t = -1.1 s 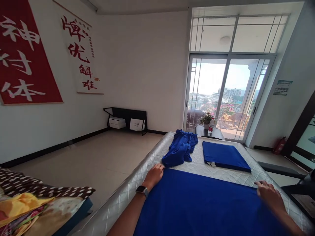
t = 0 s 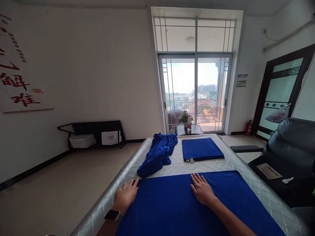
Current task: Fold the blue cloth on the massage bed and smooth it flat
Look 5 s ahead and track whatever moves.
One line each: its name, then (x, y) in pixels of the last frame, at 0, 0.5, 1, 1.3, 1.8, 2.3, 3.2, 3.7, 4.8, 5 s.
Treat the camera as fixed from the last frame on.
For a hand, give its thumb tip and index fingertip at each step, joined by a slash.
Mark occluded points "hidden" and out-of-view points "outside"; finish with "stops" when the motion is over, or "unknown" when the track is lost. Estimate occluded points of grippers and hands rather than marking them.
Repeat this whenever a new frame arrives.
left hand: (138, 186)/(141, 179) (192, 184)/(190, 175) (171, 184)/(169, 176) (152, 189)/(151, 179) unknown
right hand: (190, 185)/(191, 175) (192, 185)/(192, 176) (191, 186)/(191, 176) (190, 185)/(190, 176) (193, 184)/(193, 175) (193, 184)/(193, 175) (188, 185)/(188, 175) (189, 186)/(188, 176) (230, 177)/(229, 170) (230, 178)/(229, 170)

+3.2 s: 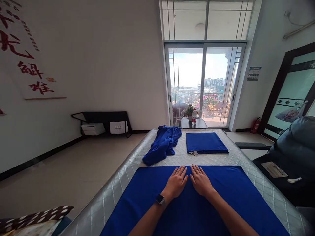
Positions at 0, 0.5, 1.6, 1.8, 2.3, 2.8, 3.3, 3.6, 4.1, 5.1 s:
left hand: (187, 177)/(188, 168) (192, 176)/(190, 167) (143, 175)/(143, 167) (143, 176)/(141, 167) (145, 175)/(141, 167) (170, 170)/(169, 166) (192, 174)/(190, 167) (186, 175)/(185, 166) (148, 175)/(149, 167) (150, 169)/(150, 164)
right hand: (191, 176)/(191, 167) (192, 177)/(191, 168) (233, 172)/(232, 165) (233, 173)/(232, 165) (234, 173)/(233, 165) (209, 171)/(207, 163) (190, 178)/(188, 168) (195, 175)/(195, 167) (233, 174)/(232, 166) (236, 174)/(235, 167)

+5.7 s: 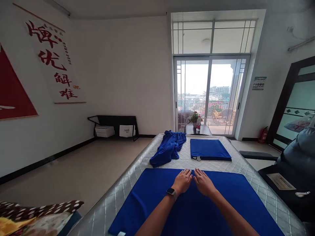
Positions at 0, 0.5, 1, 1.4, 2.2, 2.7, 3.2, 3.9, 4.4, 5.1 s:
left hand: (193, 176)/(193, 172) (192, 178)/(192, 170) (162, 175)/(162, 169) (150, 174)/(150, 168) (147, 172)/(149, 168) (161, 171)/(162, 165) (189, 190)/(188, 179) (139, 200)/(138, 185) (140, 214)/(138, 195) (195, 213)/(196, 194)
right hand: (194, 178)/(194, 171) (192, 179)/(193, 172) (221, 181)/(221, 173) (237, 182)/(237, 175) (240, 180)/(239, 174) (224, 179)/(223, 171) (193, 191)/(195, 181) (256, 208)/(254, 195) unknown

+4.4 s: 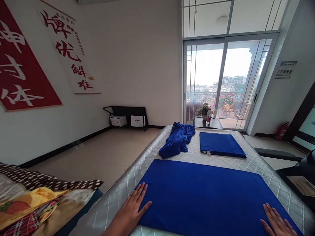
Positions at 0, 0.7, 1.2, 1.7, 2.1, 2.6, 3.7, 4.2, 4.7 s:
left hand: (150, 203)/(148, 185) (206, 212)/(207, 192) (144, 204)/(143, 188) (175, 192)/(173, 177) (173, 189)/(171, 176) (156, 182)/(154, 171) (187, 171)/(185, 163) (163, 165)/(162, 158) (161, 164)/(160, 158)

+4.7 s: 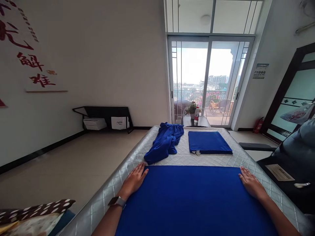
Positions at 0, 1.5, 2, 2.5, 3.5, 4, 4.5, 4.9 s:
right hand: (242, 176)/(240, 169) (239, 177)/(239, 169) (240, 176)/(240, 169) (239, 174)/(239, 167) (197, 178)/(196, 168) (238, 178)/(238, 169) stops

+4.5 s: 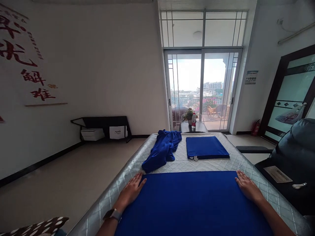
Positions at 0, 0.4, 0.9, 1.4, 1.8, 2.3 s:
left hand: (145, 180)/(143, 173) (145, 181)/(143, 174) (145, 181)/(143, 174) (151, 178)/(150, 171) (195, 180)/(193, 173) (188, 182)/(185, 173)
right hand: (237, 180)/(236, 172) (237, 179)/(236, 172) (189, 180)/(188, 172) (189, 181)/(189, 172) (191, 184)/(189, 173) (193, 182)/(193, 173)

